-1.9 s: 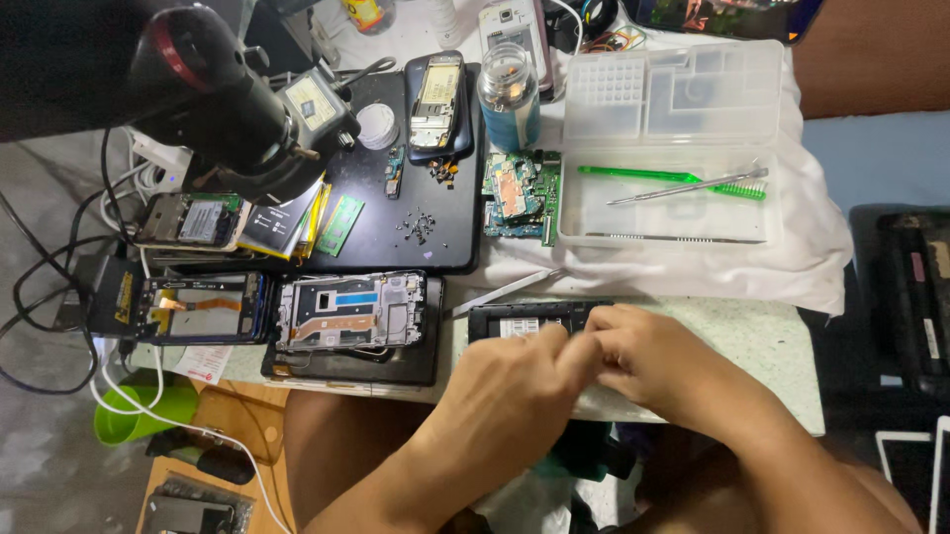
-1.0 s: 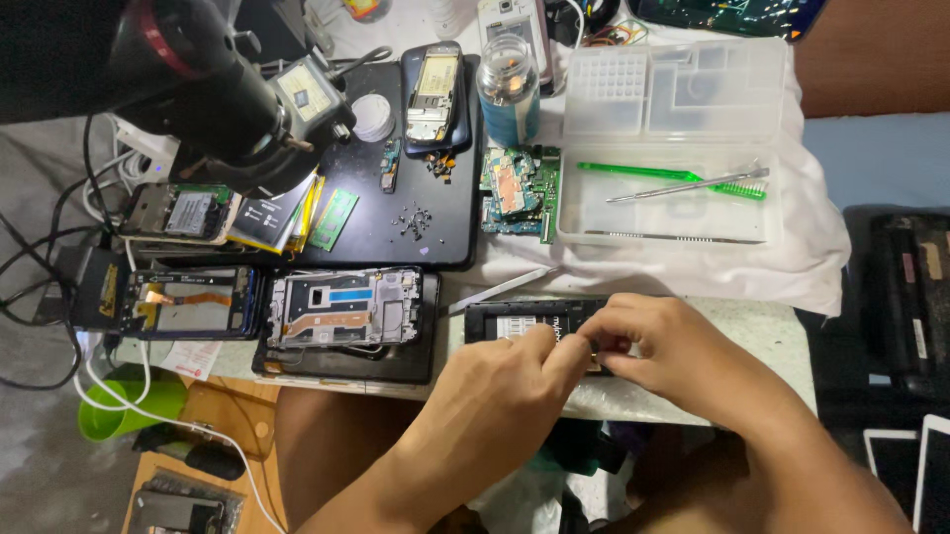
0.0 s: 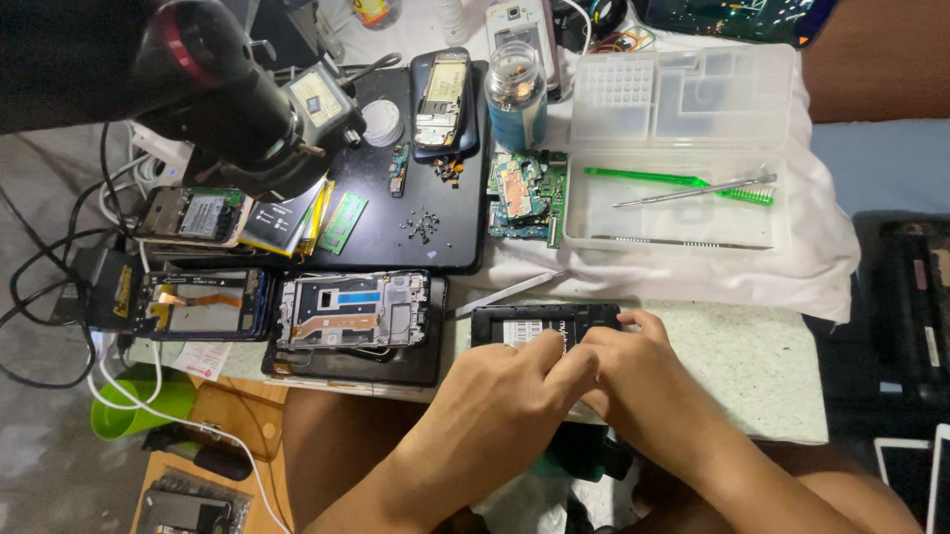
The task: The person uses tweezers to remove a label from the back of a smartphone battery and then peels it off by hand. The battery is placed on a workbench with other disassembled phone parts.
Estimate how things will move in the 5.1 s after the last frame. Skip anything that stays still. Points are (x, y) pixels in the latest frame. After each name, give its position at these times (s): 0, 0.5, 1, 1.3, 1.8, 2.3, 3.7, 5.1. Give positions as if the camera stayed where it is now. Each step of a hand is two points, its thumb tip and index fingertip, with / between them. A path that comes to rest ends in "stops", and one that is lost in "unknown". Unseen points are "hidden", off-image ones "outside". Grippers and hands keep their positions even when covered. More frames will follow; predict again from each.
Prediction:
black MyPhone smartphone with barcode label: (543, 326) (548, 329) (547, 338) (542, 341) (542, 341) (542, 341) (576, 338) (599, 344)
left hand: (567, 394)/(575, 371) (561, 394)/(570, 380) (526, 370)/(527, 367) (522, 369)/(514, 368) (507, 384)/(499, 389) (510, 387)/(508, 389) (559, 338)/(567, 325) (594, 307)/(604, 281)
right hand: (574, 393)/(574, 382) (569, 390)/(571, 383) (567, 381)/(571, 374) (523, 266)/(518, 257) (424, 218)/(421, 207) (653, 258)/(675, 288) (612, 383)/(613, 303) (613, 382)/(615, 303)

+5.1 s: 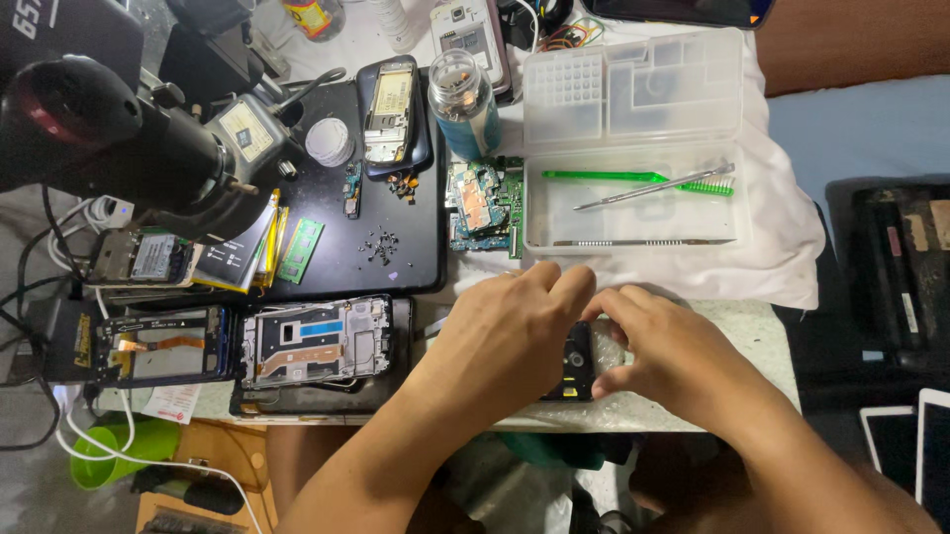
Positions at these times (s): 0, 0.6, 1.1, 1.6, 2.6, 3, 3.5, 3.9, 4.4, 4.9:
black MyPhone smartphone with barcode label: (567, 365) (565, 363) (573, 374) (569, 371) (577, 385) stops
left hand: (558, 328)/(566, 300) (578, 310)/(576, 279) (566, 325)/(581, 282) (567, 318)/(568, 292) (539, 350)/(529, 341) (563, 347)/(559, 335) (568, 345)/(567, 333) (570, 342)/(601, 308) (614, 310)/(615, 288) (596, 307)/(608, 282)
right hand: (589, 398)/(587, 314) (595, 392)/(584, 312) (578, 340)/(577, 318) (575, 344)/(571, 313) (563, 332)/(573, 316) (617, 328)/(618, 324) (605, 334)/(610, 319) (602, 322)/(603, 289) (603, 325)/(605, 288) (607, 317)/(610, 283)

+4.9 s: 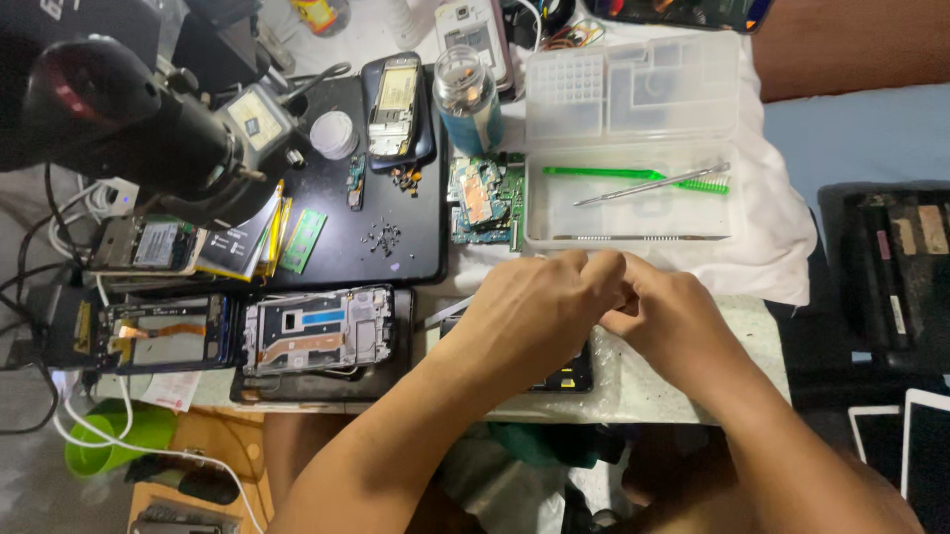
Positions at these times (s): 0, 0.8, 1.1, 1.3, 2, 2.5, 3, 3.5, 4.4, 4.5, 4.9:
black MyPhone smartphone with barcode label: (567, 374) (567, 374) (567, 374) (567, 374) (567, 374) (567, 374) (567, 374) (567, 374) (567, 374) (457, 378) (455, 374)
thin metal precision tool: hidden hidden hidden hidden hidden hidden (469, 351) (449, 365) (413, 392) (409, 394) (407, 407)
left hand: (591, 303)/(603, 278) (599, 322)/(613, 288) (592, 314)/(597, 295) (596, 321)/(604, 294) (585, 316)/(587, 290) (581, 313)/(583, 291) (526, 385)/(522, 379) (514, 413)/(510, 414) (397, 426)/(400, 401) (394, 430)/(395, 406) (389, 448)/(394, 421)
right hand: (602, 315)/(605, 282) (595, 323)/(605, 308) (594, 325)/(596, 307) (595, 325)/(595, 308) (591, 327)/(589, 311) (593, 330)/(589, 317) (572, 317)/(568, 301) (398, 243)/(392, 233) (557, 339)/(558, 308) (543, 359)/(543, 310) (528, 373)/(532, 314)

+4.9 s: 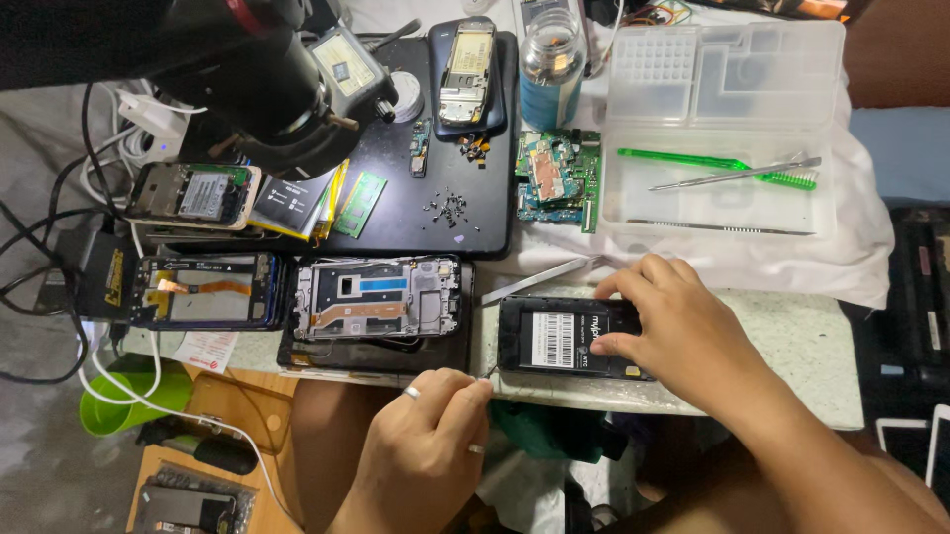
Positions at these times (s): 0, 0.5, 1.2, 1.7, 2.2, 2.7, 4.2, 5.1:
black MyPhone smartphone with barcode label: (576, 337) (575, 341) (714, 376) (633, 335) (630, 337) (640, 331) stops
thin metal precision tool: (490, 375) (491, 378) (500, 372) (499, 375) (517, 342) (584, 307) hidden hidden
left hand: (467, 417)/(482, 387) (479, 418)/(489, 386) (485, 408)/(497, 385) (481, 413)/(495, 386) (496, 374)/(506, 357) (563, 338)/(578, 321) (614, 279)/(612, 259) (611, 280)/(609, 255)
right hand: (597, 351)/(602, 292) (592, 340)/(602, 299) (768, 376)/(737, 372) (609, 390)/(616, 366) (630, 387)/(624, 287) (625, 386)/(623, 285) (625, 386)/(613, 287) (629, 387)/(614, 288)

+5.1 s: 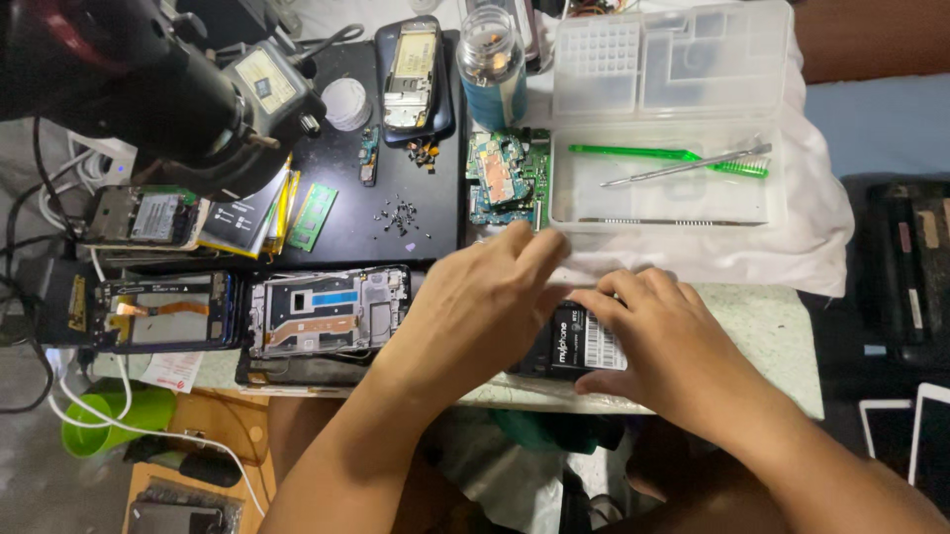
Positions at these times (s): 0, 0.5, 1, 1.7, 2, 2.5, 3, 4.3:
left hand: (552, 287)/(548, 262) (553, 293)/(559, 278) (555, 302)/(563, 285) (573, 290)/(589, 265) (588, 282)/(590, 258) (579, 296)/(589, 260) (536, 280)/(526, 277) (485, 311)/(476, 318)
right hand: (587, 391)/(567, 291) (586, 392)/(568, 288) (614, 383)/(597, 290) (624, 377)/(621, 287) (621, 376)/(619, 288) (615, 346)/(616, 285) (590, 313)/(595, 300) (591, 320)/(589, 304)

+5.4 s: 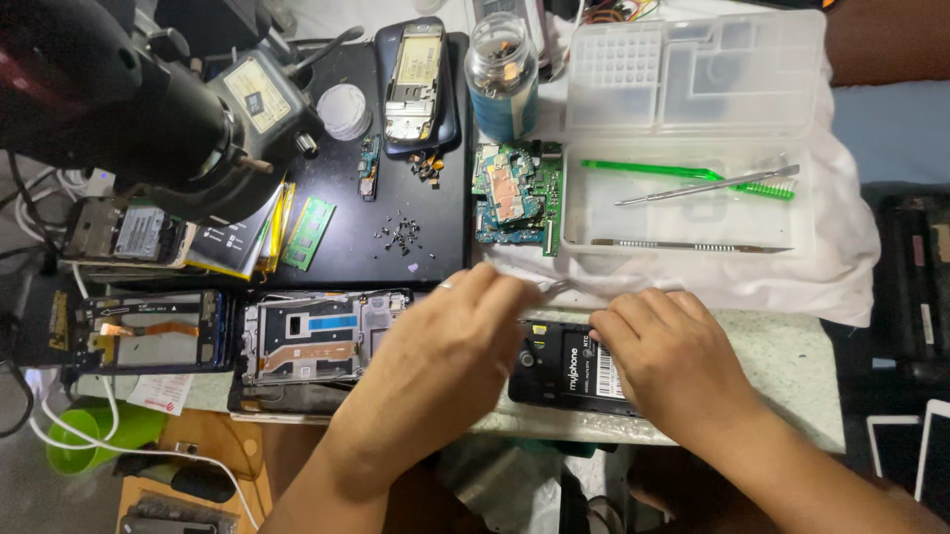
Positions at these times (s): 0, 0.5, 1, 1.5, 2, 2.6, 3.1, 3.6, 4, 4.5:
black MyPhone smartphone with barcode label: (586, 368) (595, 356) (599, 353) (602, 354) (601, 356) stops
left hand: (523, 332)/(517, 305) (544, 302)/(538, 274) (524, 307)/(550, 280) (535, 307)/(545, 287) (526, 295)/(528, 294) (523, 311)/(524, 303) (515, 311)/(516, 310) (512, 364)/(546, 339) (507, 355)/(535, 335) (518, 340)/(533, 328)
right hand: (603, 340)/(604, 324) (525, 375)/(548, 287) (528, 371)/(553, 292) (523, 376)/(548, 284) (528, 360)/(543, 293) (547, 329)/(550, 313) (562, 327)/(559, 310) stops

